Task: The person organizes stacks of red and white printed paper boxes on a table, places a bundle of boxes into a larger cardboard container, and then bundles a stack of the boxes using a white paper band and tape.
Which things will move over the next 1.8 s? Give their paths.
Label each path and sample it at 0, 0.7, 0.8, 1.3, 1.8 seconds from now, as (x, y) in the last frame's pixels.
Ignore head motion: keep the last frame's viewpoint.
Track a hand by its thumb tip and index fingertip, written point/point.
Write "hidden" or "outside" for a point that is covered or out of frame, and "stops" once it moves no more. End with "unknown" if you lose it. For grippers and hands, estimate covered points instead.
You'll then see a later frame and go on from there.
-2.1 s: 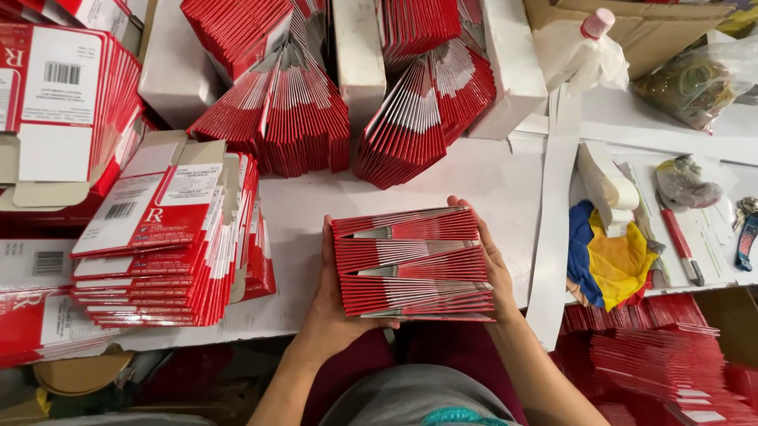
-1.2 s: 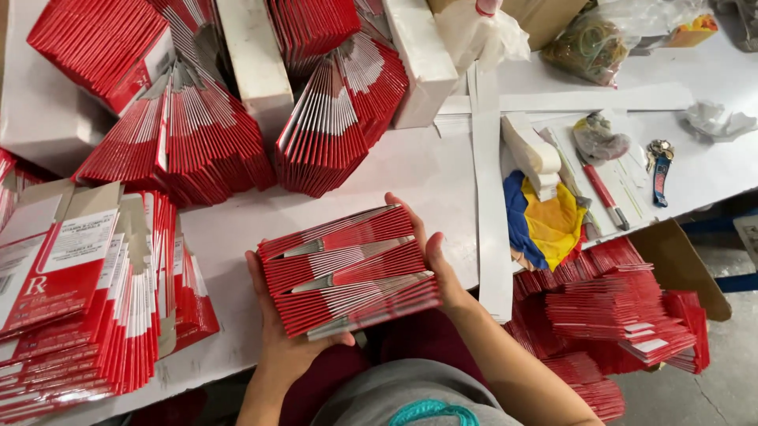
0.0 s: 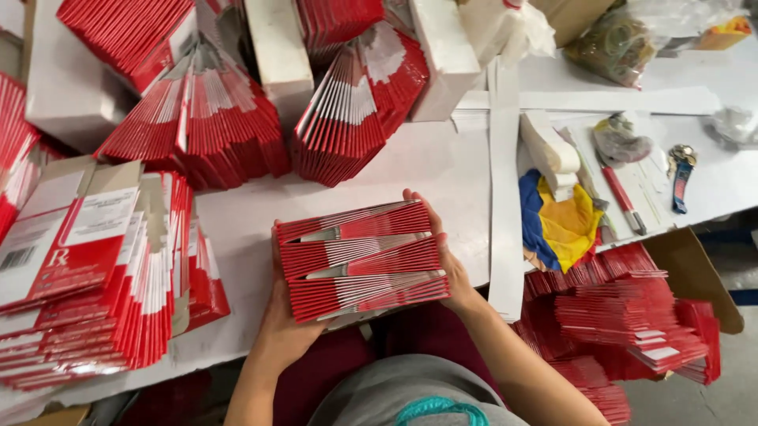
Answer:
left hand: (350, 300)/(329, 249) (347, 304)/(327, 251) (346, 306)/(326, 252) (340, 306)/(326, 256) (344, 301)/(289, 232)
right hand: (446, 233)/(416, 193) (465, 277)/(414, 195) (454, 281)/(412, 197) (438, 283)/(414, 195) (458, 244)/(412, 196)

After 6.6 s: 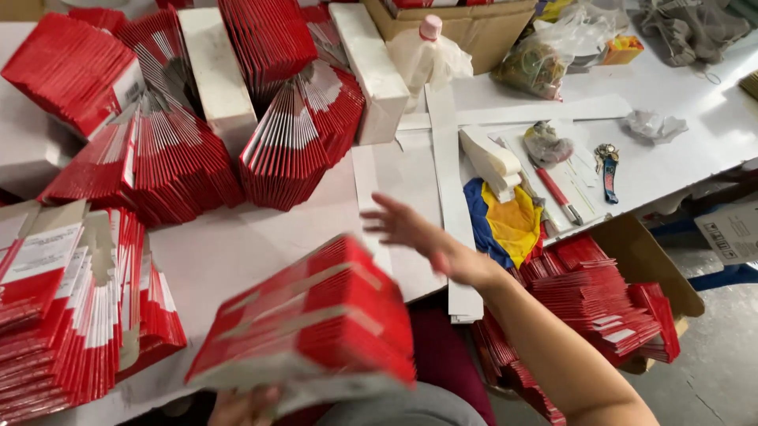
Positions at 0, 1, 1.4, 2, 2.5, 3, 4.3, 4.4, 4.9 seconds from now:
stack of flat red and white boxes: hidden (377, 251) (383, 246) (391, 254) (391, 243) (391, 241) (410, 249) (420, 240) (361, 250)
right hand: (442, 264)/(381, 194) (415, 292)/(426, 220) (419, 293)/(420, 245) (424, 290)/(438, 222) (434, 286)/(431, 257) (436, 287)/(430, 258) (441, 276)/(441, 202) (443, 260)/(450, 191) (378, 280)/(342, 187)

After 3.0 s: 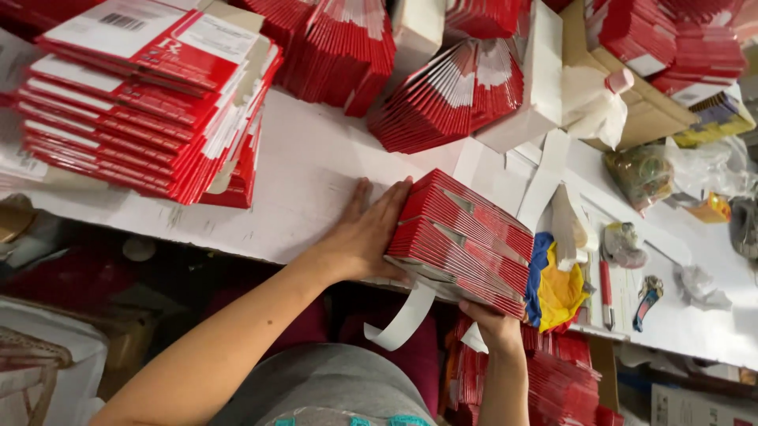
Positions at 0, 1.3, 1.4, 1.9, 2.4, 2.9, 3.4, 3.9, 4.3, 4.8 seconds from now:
stack of flat red and white boxes: (462, 243) (486, 261) (507, 261) (457, 235) (468, 234) (461, 239) (471, 235) (487, 238) (529, 264) (481, 260)
left hand: (405, 286)/(402, 183) (424, 266)/(461, 203) (423, 265)/(458, 205) (413, 283)/(427, 196) (462, 293)/(472, 186) (464, 283)/(470, 193) (465, 281)/(471, 191) (460, 291)/(480, 206) (467, 279)/(515, 204) (413, 297)/(465, 192)
right hand: (462, 305)/(473, 279) (489, 301)/(533, 240) (511, 290)/(558, 237) (471, 272)/(497, 172) (469, 275)/(492, 173) (440, 256)/(492, 138) (450, 240)/(522, 109) (481, 279)/(520, 170) (514, 309)/(592, 234) (486, 308)/(539, 238)

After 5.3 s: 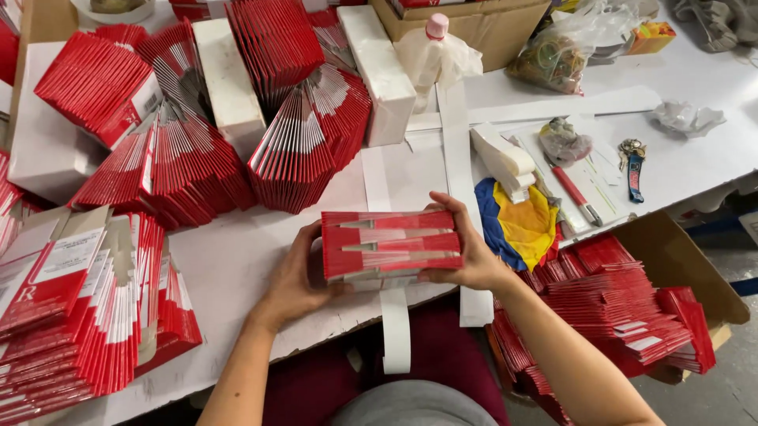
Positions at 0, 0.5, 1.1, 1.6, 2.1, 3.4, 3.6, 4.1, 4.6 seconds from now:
stack of flat red and white boxes: (390, 246) (395, 225) (387, 222) (388, 219) (388, 219) (380, 216) (381, 230) stops
white paper band: (393, 302) (393, 302) (393, 302) (393, 302) (393, 302) (423, 271) (401, 215) (389, 221) (386, 220)
left hand: (356, 298)/(326, 222) (349, 235)/(322, 217) (351, 226)/(319, 193) (376, 194)/(375, 171) (382, 201)/(378, 176) (378, 204)/(377, 176) (366, 215)/(373, 179) (390, 200)/(369, 197) (388, 199)/(373, 185)
right hand: (422, 281)/(434, 194) (425, 207)/(426, 199) (417, 203)/(419, 194) (412, 202)/(416, 192) (426, 196)/(443, 143) (397, 239)/(396, 228) (383, 241)/(407, 199) (377, 250)/(412, 204) (377, 155)/(359, 135)

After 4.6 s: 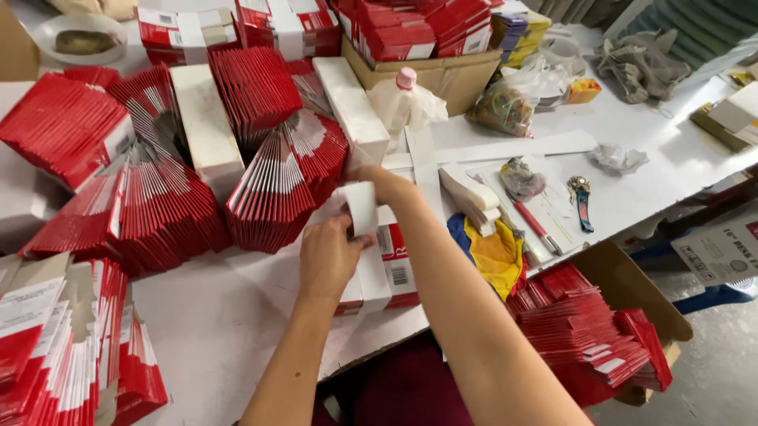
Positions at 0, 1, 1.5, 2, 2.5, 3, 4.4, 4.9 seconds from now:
left hand: (377, 240)/(362, 228) (377, 235)/(358, 232) (375, 235)/(345, 208) (376, 237)/(361, 230) (376, 236)/(364, 232) (372, 234)/(361, 235) (368, 242)/(344, 225) (369, 235)/(352, 237)
right hand: (361, 198)/(342, 180) (357, 217)/(352, 177) (356, 201)/(355, 182) (370, 199)/(360, 180) (369, 198)/(360, 177) (356, 212)/(362, 181) (361, 218)/(366, 180) (362, 219)/(368, 183)

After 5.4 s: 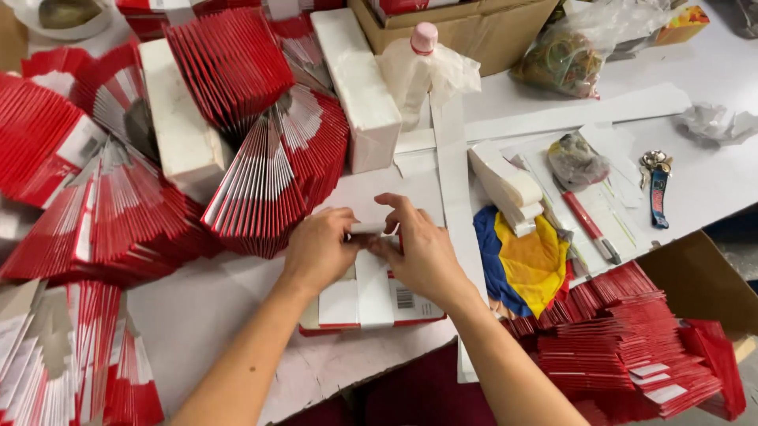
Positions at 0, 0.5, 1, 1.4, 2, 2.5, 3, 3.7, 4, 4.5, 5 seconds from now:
stack of flat red and white boxes: (372, 288) (373, 283) (371, 289) (371, 287) (364, 271) (356, 275) stops
stack of cream tape strips: (506, 186) (506, 186) (506, 186) (506, 186) (506, 186) (506, 186) (496, 172) (502, 170) (503, 167) (501, 165) (496, 167)
left hand: (370, 238)/(360, 231) (346, 246)/(368, 227) (342, 266)/(367, 243) (385, 342)/(362, 257) (384, 320)/(367, 262) (371, 320)/(353, 257) (372, 326)/(353, 269) (374, 324)/(355, 265) stops
right hand: (372, 241)/(380, 195) (387, 242)/(370, 207) (379, 250)/(372, 232) (368, 263)/(371, 236) (488, 364)/(490, 356) (525, 220)/(518, 213) (527, 195)/(515, 175) (516, 184)/(521, 168) (512, 179)/(520, 163) (508, 171)/(520, 158) (500, 169)/(510, 152)

